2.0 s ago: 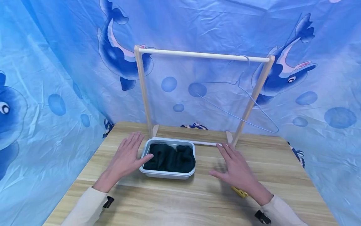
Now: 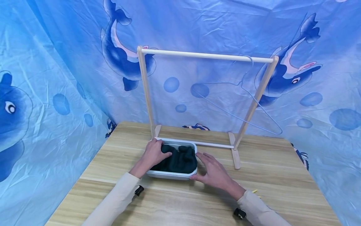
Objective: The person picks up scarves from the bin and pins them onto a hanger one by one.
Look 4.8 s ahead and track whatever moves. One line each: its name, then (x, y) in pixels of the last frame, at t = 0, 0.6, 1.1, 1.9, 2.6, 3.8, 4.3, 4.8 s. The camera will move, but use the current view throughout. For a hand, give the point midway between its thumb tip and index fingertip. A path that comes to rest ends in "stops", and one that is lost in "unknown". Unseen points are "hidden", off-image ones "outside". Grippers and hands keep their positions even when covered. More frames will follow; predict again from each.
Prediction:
dark green scarf: (175, 159) (175, 159) (174, 158) (175, 159) (175, 158) (171, 156) (170, 153) (168, 150)
left hand: (163, 150) (161, 148) (161, 146) (162, 149) (161, 151) (155, 141) (154, 136) (152, 129)

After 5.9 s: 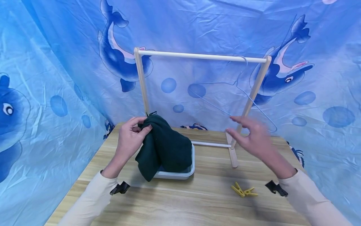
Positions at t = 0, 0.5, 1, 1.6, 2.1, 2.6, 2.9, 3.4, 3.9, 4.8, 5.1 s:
dark green scarf: (164, 146) (164, 146) (165, 145) (164, 139) (162, 137) (164, 141) (166, 146) (170, 149) (171, 150) (180, 147) (183, 145)
light blue wire hanger: (234, 96) (234, 96) (234, 96) (234, 96) (234, 96) (235, 93) (236, 90) (234, 91) (226, 101) (206, 116) (202, 118)
left hand: (147, 123) (148, 122) (148, 120) (146, 110) (142, 103) (144, 106) (147, 110) (153, 115) (156, 115) (165, 112) (167, 110)
right hand: (226, 124) (249, 103) (253, 103) (253, 106) (253, 106) (257, 98) (260, 95) (259, 96) (250, 106) (229, 121) (224, 124)

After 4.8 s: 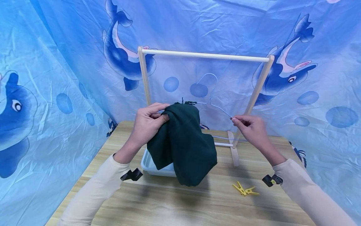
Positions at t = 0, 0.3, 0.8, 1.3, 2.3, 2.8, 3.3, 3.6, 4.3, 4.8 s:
dark green scarf: (182, 144) (185, 143) (189, 145) (191, 145) (187, 150) (186, 151) (185, 155) (186, 158) (187, 160) (189, 160)
light blue wire hanger: (208, 115) (204, 117) (199, 119) (195, 118) (188, 122) (189, 124) (188, 126) (187, 127) stops
left hand: (167, 110) (170, 109) (174, 111) (175, 114) (174, 119) (169, 118) (171, 122) (173, 128) (178, 143) (180, 138)
right hand: (230, 120) (226, 123) (220, 126) (216, 127) (214, 129) (217, 131) (216, 133) (215, 133) (217, 132) (215, 134)

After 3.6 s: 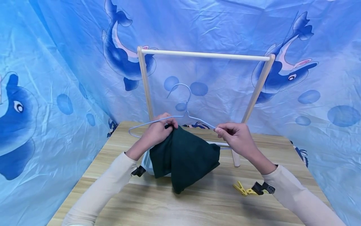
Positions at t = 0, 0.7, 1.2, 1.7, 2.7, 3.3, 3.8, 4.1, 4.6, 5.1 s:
dark green scarf: (184, 156) (185, 159) (187, 159) (186, 152) (189, 160) (187, 153) (185, 151) (185, 157) (192, 159) (192, 157)
left hand: (171, 127) (176, 142) (179, 136) (177, 127) (185, 138) (180, 127) (177, 125) (185, 133) (189, 138) (172, 136)

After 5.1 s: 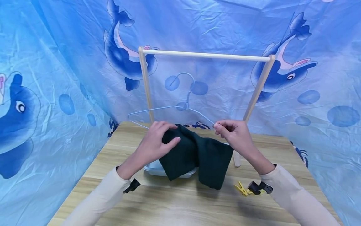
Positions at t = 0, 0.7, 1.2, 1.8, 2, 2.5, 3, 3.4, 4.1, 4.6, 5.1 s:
light blue wire hanger: (186, 119) (189, 116) (189, 116) (189, 119) (188, 120) (188, 121) (193, 116) (191, 115) stops
left hand: (175, 134) (160, 146) (163, 145) (163, 149) (163, 141) (163, 129) (153, 127) (149, 128) (169, 135) (165, 135) (185, 140)
right hand: (212, 127) (216, 125) (217, 124) (215, 126) (214, 127) (214, 128) (219, 125) (219, 123) stops

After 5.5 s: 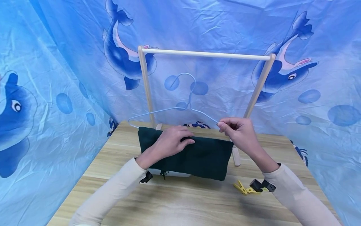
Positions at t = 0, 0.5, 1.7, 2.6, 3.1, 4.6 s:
dark green scarf: (186, 156) (184, 156) (188, 156) (191, 154) (195, 155) (194, 153)
light blue wire hanger: (187, 119) (185, 119) (186, 116) (189, 116) (195, 116) (194, 116)
left hand: (192, 140) (190, 140) (202, 141) (181, 139) (171, 138) (152, 115)
right hand: (216, 125) (214, 125) (214, 121) (218, 121) (223, 121) (222, 121)

